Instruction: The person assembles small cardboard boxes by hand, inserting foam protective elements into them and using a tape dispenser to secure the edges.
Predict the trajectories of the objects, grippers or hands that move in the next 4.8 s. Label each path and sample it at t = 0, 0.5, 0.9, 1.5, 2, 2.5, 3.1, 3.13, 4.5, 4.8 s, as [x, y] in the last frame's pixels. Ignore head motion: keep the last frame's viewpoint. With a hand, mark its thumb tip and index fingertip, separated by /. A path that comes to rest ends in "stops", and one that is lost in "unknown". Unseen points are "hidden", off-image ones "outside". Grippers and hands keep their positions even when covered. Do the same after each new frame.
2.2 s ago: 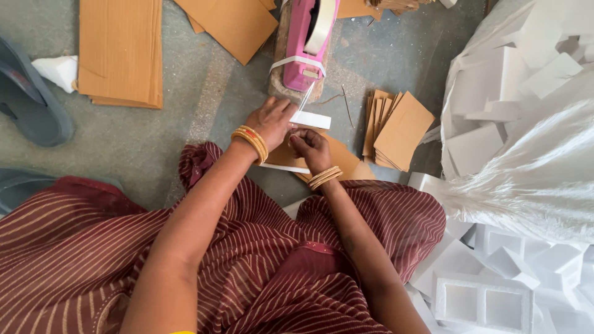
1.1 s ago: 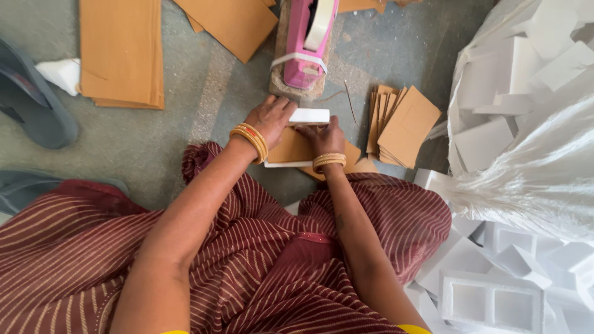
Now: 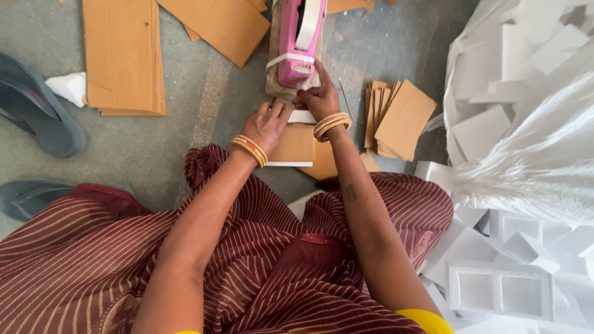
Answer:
foam corner piece with brown cardboard: [291, 138] [291, 150] [294, 141] [293, 142] [285, 124] [284, 137] [288, 142] stops
left hand: [274, 128]/[287, 107] [268, 141]/[279, 123] [279, 131]/[279, 112] [280, 131]/[283, 112] [260, 123]/[245, 109] [292, 165]/[287, 172] [282, 131]/[286, 102] [282, 131]/[284, 105] [279, 128]/[281, 109] [278, 126]/[282, 109]
right hand: [301, 93]/[319, 63] [294, 123]/[293, 105] [319, 108]/[322, 104] [293, 136]/[310, 115] [303, 141]/[316, 134] [303, 135]/[307, 102] [290, 134]/[289, 106] [291, 134]/[293, 105] [328, 68]/[322, 69] [307, 100]/[304, 106]

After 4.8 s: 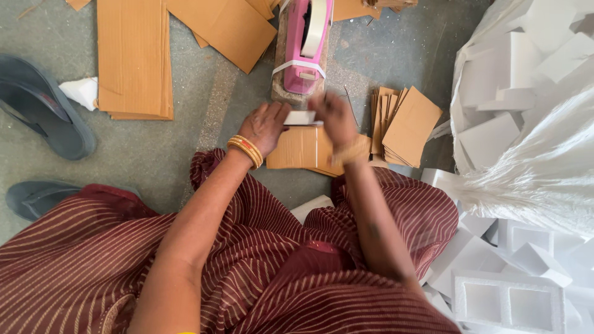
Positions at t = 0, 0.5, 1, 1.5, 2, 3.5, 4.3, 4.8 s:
foam corner piece with brown cardboard: [294, 137] [299, 135] [298, 137] [298, 139] [298, 141] [304, 136] [307, 124] [309, 125]
left hand: [283, 124]/[287, 107] [289, 123]/[291, 105] [282, 119]/[290, 104] [279, 123]/[291, 107] [281, 131]/[290, 114] [292, 132]/[288, 105] [296, 122]/[285, 95] [297, 122]/[286, 94]
right hand: [311, 98]/[309, 104] [302, 128]/[301, 131] [327, 128]/[334, 116] [307, 87]/[321, 57] [304, 121]/[314, 83] [332, 69]/[327, 77] [304, 126]/[304, 131] [306, 127]/[309, 135]

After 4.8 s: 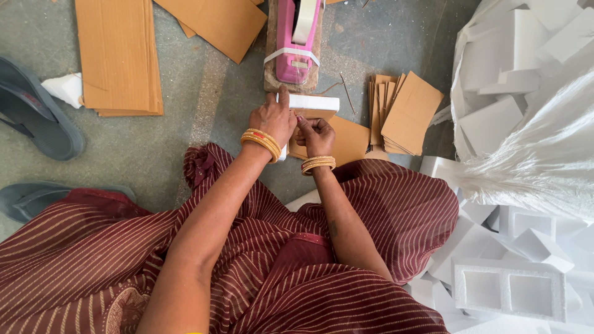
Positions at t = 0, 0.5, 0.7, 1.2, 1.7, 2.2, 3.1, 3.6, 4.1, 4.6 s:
foam corner piece with brown cardboard: [304, 115] [304, 120] [301, 115] [296, 115] [293, 121] [303, 140] [321, 136] [308, 147] [358, 151] hidden
left hand: [292, 113]/[280, 84] [287, 115]/[279, 88] [286, 115]/[278, 88] [287, 124]/[278, 93] [288, 123]/[284, 94] [292, 146]/[293, 123] [305, 169]/[297, 124] [313, 148]/[284, 109] [271, 131]/[262, 133] [262, 149]/[253, 141]
right hand: [302, 117]/[305, 126] [327, 123]/[327, 128] [331, 98]/[341, 79] [302, 87]/[317, 57] [300, 89]/[318, 52] [302, 120]/[322, 92] [344, 119]/[339, 110] [326, 134]/[322, 119] [363, 101]/[356, 84] unknown

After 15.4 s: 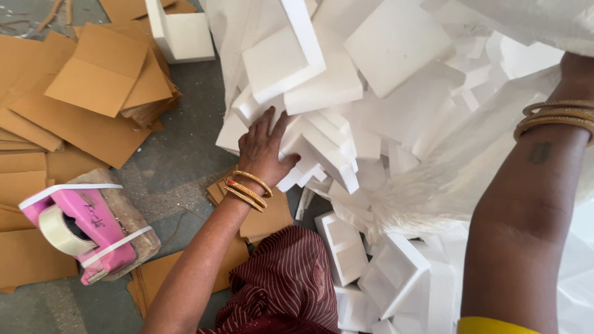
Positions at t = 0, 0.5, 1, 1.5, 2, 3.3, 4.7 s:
large white woven sack: [497, 148] [493, 135] [517, 118] stops
nested stack of white foam corners: [325, 148] [325, 136] [298, 155] [261, 190] [221, 217] [123, 192] [123, 192]
white foam corner piece: [286, 54] [286, 54] [286, 54] [286, 54] [286, 54] [286, 54] [188, 215]
left hand: [297, 160]/[287, 110] [299, 147]/[285, 94] [274, 170]/[265, 119] [234, 199]/[205, 159] [216, 224]/[186, 197] [185, 274]/[156, 257] [199, 224]/[192, 202]
right hand: [521, 13]/outside [498, 14]/outside [388, 122]/[423, 72] [290, 209]/[299, 177] [226, 236]/[244, 193] [242, 204]/[251, 158] [206, 276]/[207, 256]

